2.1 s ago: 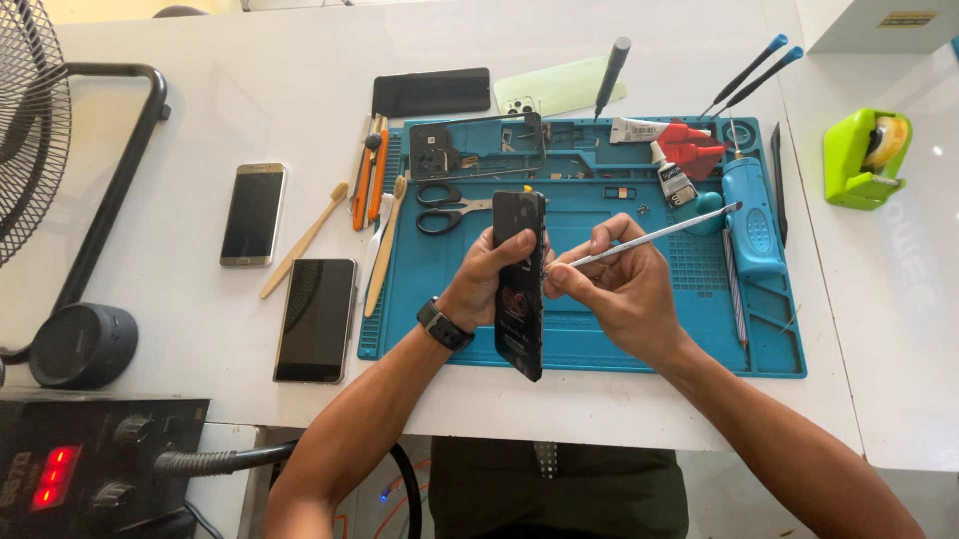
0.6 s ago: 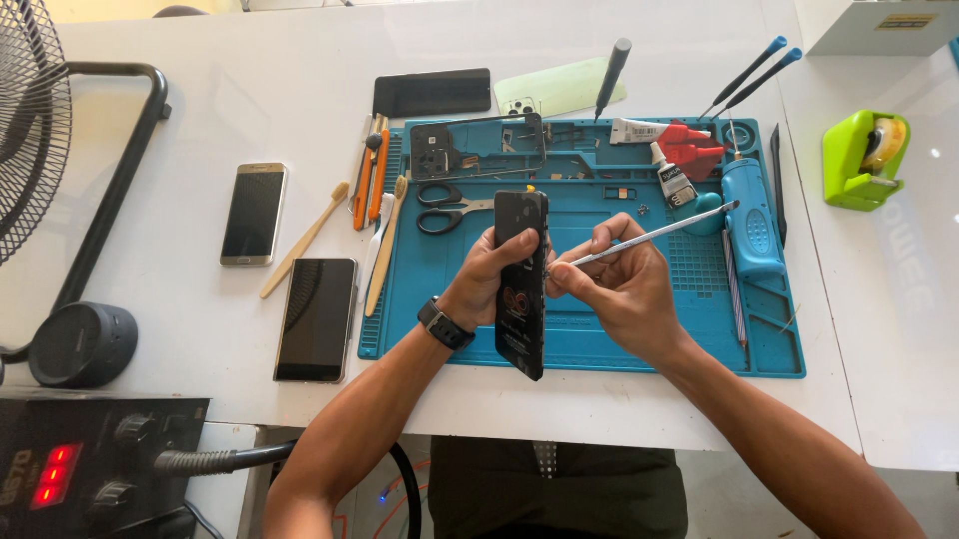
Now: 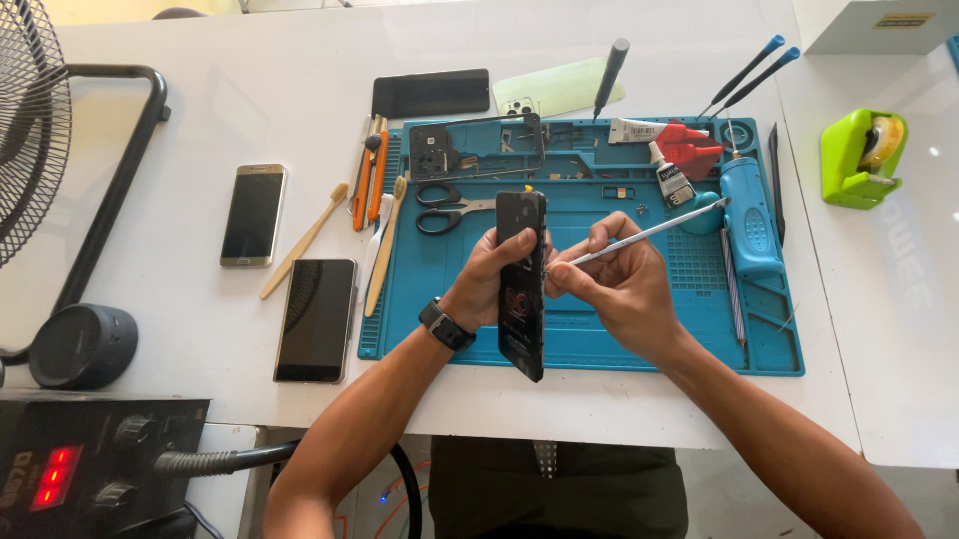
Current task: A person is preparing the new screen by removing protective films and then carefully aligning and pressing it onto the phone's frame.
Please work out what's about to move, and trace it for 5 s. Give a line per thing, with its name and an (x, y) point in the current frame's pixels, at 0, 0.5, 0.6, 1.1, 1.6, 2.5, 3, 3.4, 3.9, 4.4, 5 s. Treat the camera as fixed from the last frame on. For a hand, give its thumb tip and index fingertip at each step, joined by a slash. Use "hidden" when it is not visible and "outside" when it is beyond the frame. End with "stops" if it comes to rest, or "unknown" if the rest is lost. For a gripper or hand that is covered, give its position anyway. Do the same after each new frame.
partly disassembled black smartphone: (521, 283) (494, 278) (489, 275) (496, 294) (518, 279) (535, 280) (533, 275) (534, 274) (542, 267) (544, 270) (525, 269)
silver metal pry tool: (640, 235) (678, 232) (689, 217) (569, 222) (587, 202) (622, 225) (617, 218) (627, 225) (636, 230) (640, 229) (705, 160)
left hand: (536, 243)/(536, 250) (482, 229)/(541, 219) (468, 226)/(541, 220) (492, 238)/(572, 242) (534, 230)/(585, 247) (550, 254)/(586, 285) (539, 248)/(588, 278) (541, 250)/(594, 275) (535, 233)/(590, 247) (552, 244)/(591, 277) (537, 253)/(540, 250)
right hand: (560, 278)/(588, 256) (624, 242)/(619, 232) (632, 232)/(620, 222) (533, 270)/(520, 192) (553, 260)/(541, 229) (567, 269)/(567, 249) (572, 265)/(562, 239) (570, 262)/(562, 242) (580, 251)/(573, 229) (584, 250)/(579, 230) (631, 165)/(610, 167)

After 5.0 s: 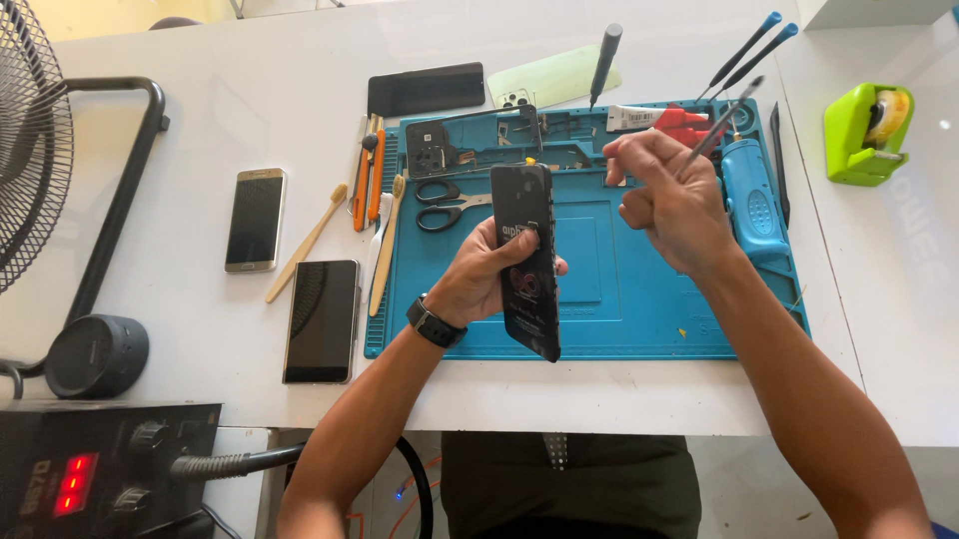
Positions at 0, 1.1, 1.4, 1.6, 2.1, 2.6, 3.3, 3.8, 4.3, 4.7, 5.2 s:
partly disassembled black smartphone: (526, 260) (509, 249) (505, 252) (506, 254) stops
silver metal pry tool: (704, 142) (647, 224) (641, 235) (641, 238) (644, 241) (641, 240) (637, 237) (635, 238) stops
left hand: (537, 245)/(541, 241) (515, 230)/(515, 229) (514, 231)/(514, 235) (514, 234)/(514, 236) (515, 241)/(517, 239) (519, 243)/(521, 239) stops
right hand: (630, 151)/(608, 154) (563, 252)/(582, 241) (556, 260)/(577, 247) (555, 263)/(576, 253) stops

